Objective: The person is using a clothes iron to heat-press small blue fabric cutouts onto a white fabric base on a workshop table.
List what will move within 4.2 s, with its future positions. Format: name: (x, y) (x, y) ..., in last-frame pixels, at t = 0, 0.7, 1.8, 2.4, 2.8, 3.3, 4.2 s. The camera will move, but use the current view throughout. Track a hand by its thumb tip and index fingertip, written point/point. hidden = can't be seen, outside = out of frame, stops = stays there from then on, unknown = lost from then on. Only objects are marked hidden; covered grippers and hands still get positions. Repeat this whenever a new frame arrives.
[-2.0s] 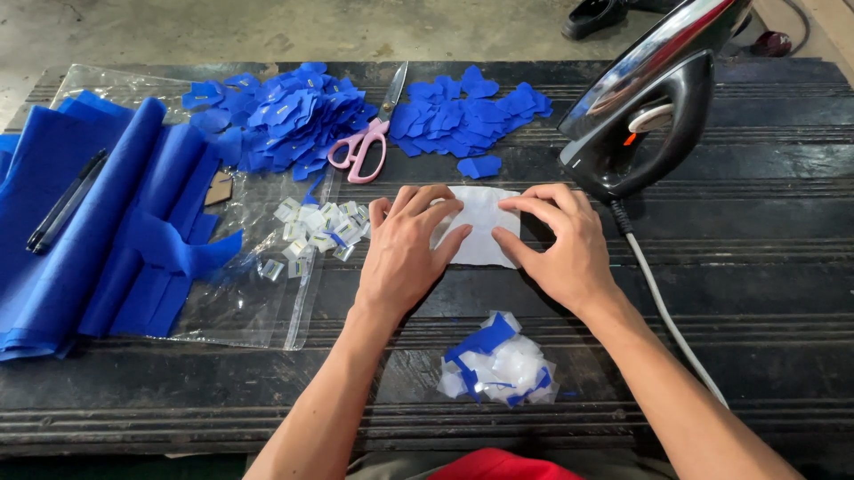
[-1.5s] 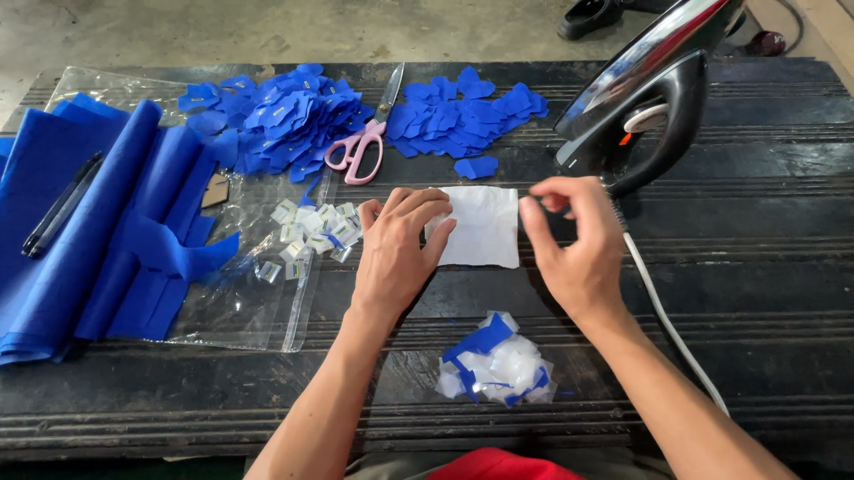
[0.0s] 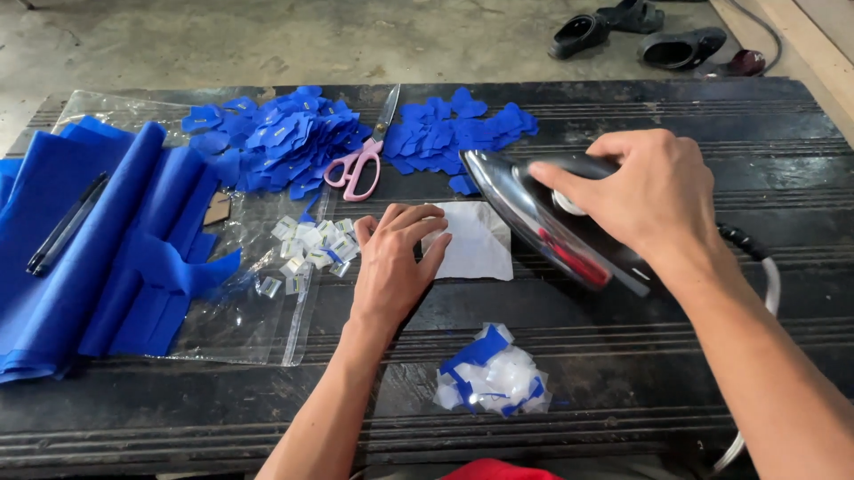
black and chrome clothes iron: (574, 224) (572, 256) (574, 259) (570, 259) (581, 234) (613, 102) (624, 121)
right hand: (536, 168)/(592, 156) (535, 227)/(583, 196) (546, 236)/(589, 202) (543, 234)/(585, 203) (554, 185)/(597, 202) (650, 80)/(661, 99) (644, 126)/(641, 165)

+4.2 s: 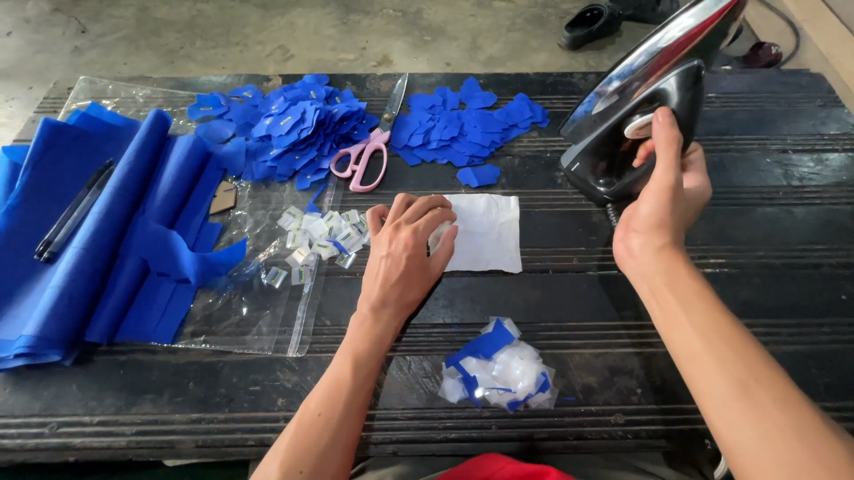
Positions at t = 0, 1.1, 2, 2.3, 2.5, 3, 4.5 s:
white cloth square: (476, 233) (478, 232) (482, 221) (482, 218) (482, 215) (479, 208) (423, 196)
left hand: (453, 229)/(454, 224) (476, 250)/(472, 243) (486, 258)/(481, 248) (486, 257)/(482, 254) (484, 248)/(481, 246) (473, 233)/(472, 233) (445, 202)/(420, 188)
right hand: (663, 117)/(659, 158) (536, 217)/(538, 214) (529, 225)/(530, 220) (526, 227)/(527, 222) (538, 225)/(535, 218) (502, 239)/(486, 236) (497, 241)/(488, 234)

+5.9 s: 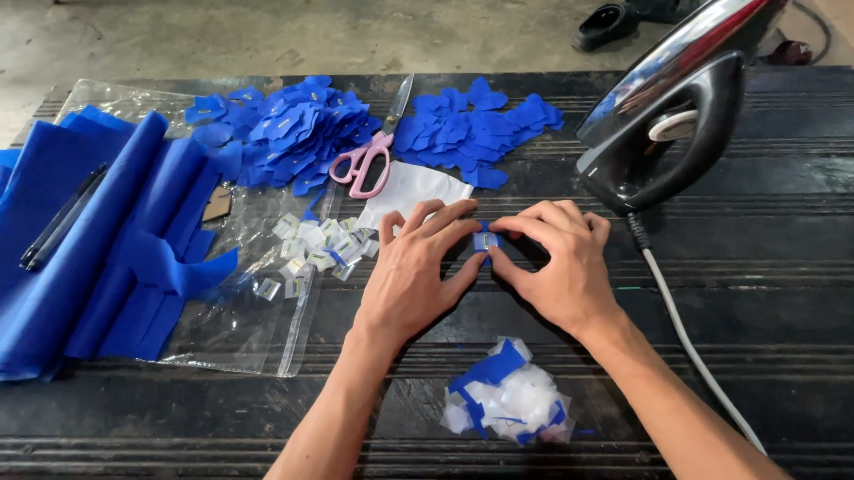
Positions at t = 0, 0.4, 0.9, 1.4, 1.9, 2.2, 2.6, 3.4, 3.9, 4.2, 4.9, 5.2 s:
white cloth square: (415, 195) (415, 195) (415, 195) (415, 195) (415, 195) (415, 195) (415, 195) (415, 195) (422, 205) (426, 201) (485, 245) (494, 244)
small clear film square: (484, 241) (484, 241) (483, 242) (483, 242) (483, 244) (511, 271) (500, 326) stops
left hand: (480, 258)/(477, 233) (482, 258)/(478, 234) (481, 259)/(477, 235) (481, 258)/(477, 235) (482, 258)/(476, 234) (483, 258)/(477, 236) (481, 257)/(477, 235) (479, 259)/(477, 234) (451, 252)/(434, 200) (440, 236)/(428, 203) (517, 288)/(493, 246) (453, 232)/(447, 220)
right hand: (485, 248)/(494, 231) (489, 240)/(493, 229) (490, 240)/(492, 230) (489, 240)/(493, 233) (490, 242)/(497, 238) (515, 264)/(522, 267) (510, 331)/(516, 308) (497, 231)/(495, 227) (496, 242)/(493, 232) (495, 245)/(496, 232) (527, 217)/(509, 220) (538, 210)/(521, 215)

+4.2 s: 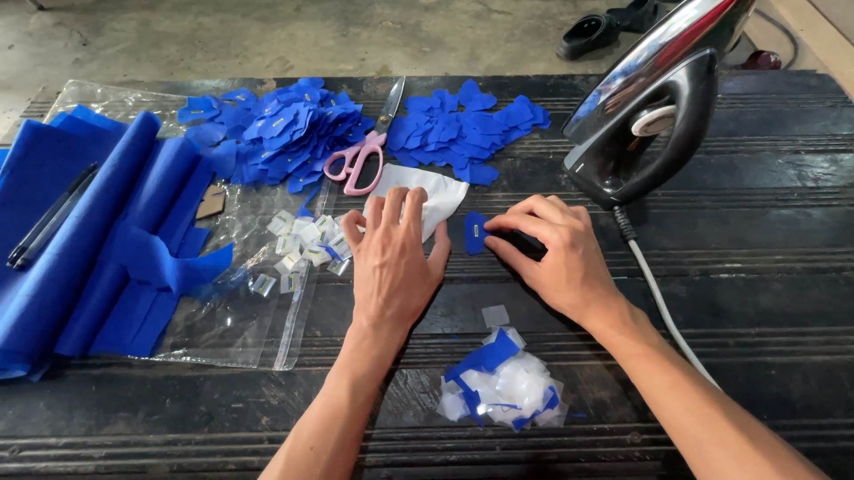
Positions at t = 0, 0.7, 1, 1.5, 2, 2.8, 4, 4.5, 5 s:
black and chrome clothes iron: (651, 99) (651, 99) (651, 99) (651, 99) (649, 90) (582, 227) (591, 257) (594, 261) (641, 102)
white cloth square: (420, 197) (478, 237) (487, 238) stops
left hand: (434, 233)/(421, 200) (510, 279)/(487, 238) (447, 228)/(441, 216) (451, 233)/(443, 224) stops
right hand: (488, 240)/(488, 227) (519, 211)/(501, 215) (529, 203)/(513, 210) (603, 179)/(631, 191) (650, 123)/(662, 134) (546, 171)/(607, 156) (555, 228)/(603, 197) (558, 232)/(608, 200) (675, 53)/(688, 100)

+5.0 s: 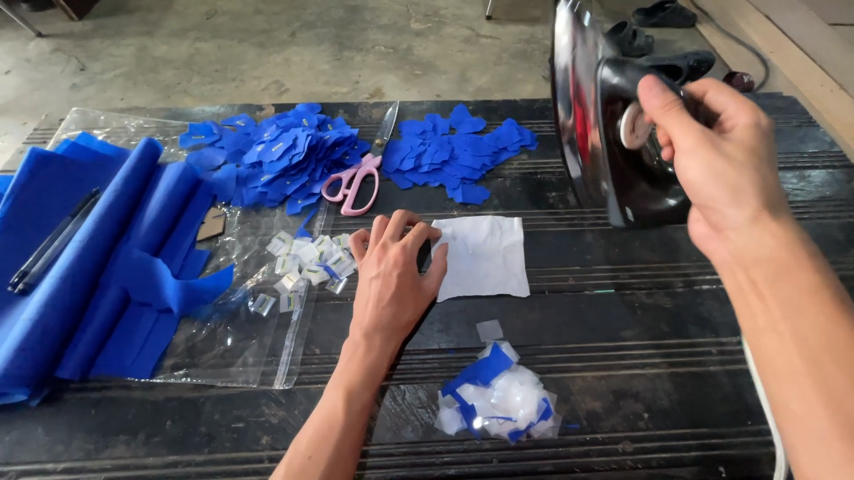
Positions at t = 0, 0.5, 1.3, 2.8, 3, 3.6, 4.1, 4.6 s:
white cloth square: (478, 257) (478, 257) (481, 259) (468, 236) (469, 233) (463, 224) (435, 202) (413, 210)
left hand: (444, 246)/(437, 242) (443, 245)/(438, 239) (489, 301)/(474, 254) (469, 275)/(471, 265) (465, 262)/(471, 260) (442, 245)/(457, 234) (417, 235)/(430, 208) (400, 242)/(408, 217)
right hand: (645, 83)/(658, 124) (653, 107)/(645, 125) (634, 132)/(671, 164) (516, 235)/(518, 234) (519, 236)/(517, 235) (489, 253)/(476, 248) (479, 254)/(475, 248) (484, 258)/(474, 250)

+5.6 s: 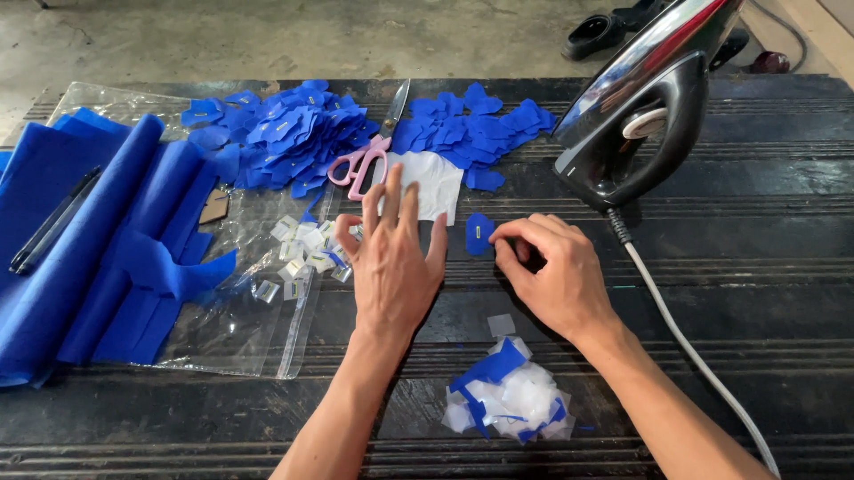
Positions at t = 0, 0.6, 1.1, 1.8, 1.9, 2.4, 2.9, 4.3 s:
small blue fabric cutout: (479, 233) (478, 231) (479, 234) (495, 240) (495, 242) (487, 238) (488, 241) hidden
left hand: (444, 215)/(412, 187) (473, 247)/(466, 224) (474, 237)/(460, 233) (486, 242)/(480, 250) (488, 243)/(479, 252) (489, 244)/(474, 244) (487, 246)/(478, 244) (327, 142)/(327, 131)
right hand: (494, 242)/(494, 239) (482, 240)/(484, 220) (485, 239)/(485, 225) (493, 235)/(502, 181) (496, 236)/(503, 194) (502, 226)/(503, 204) (494, 234)/(496, 209) (503, 234)/(497, 221)

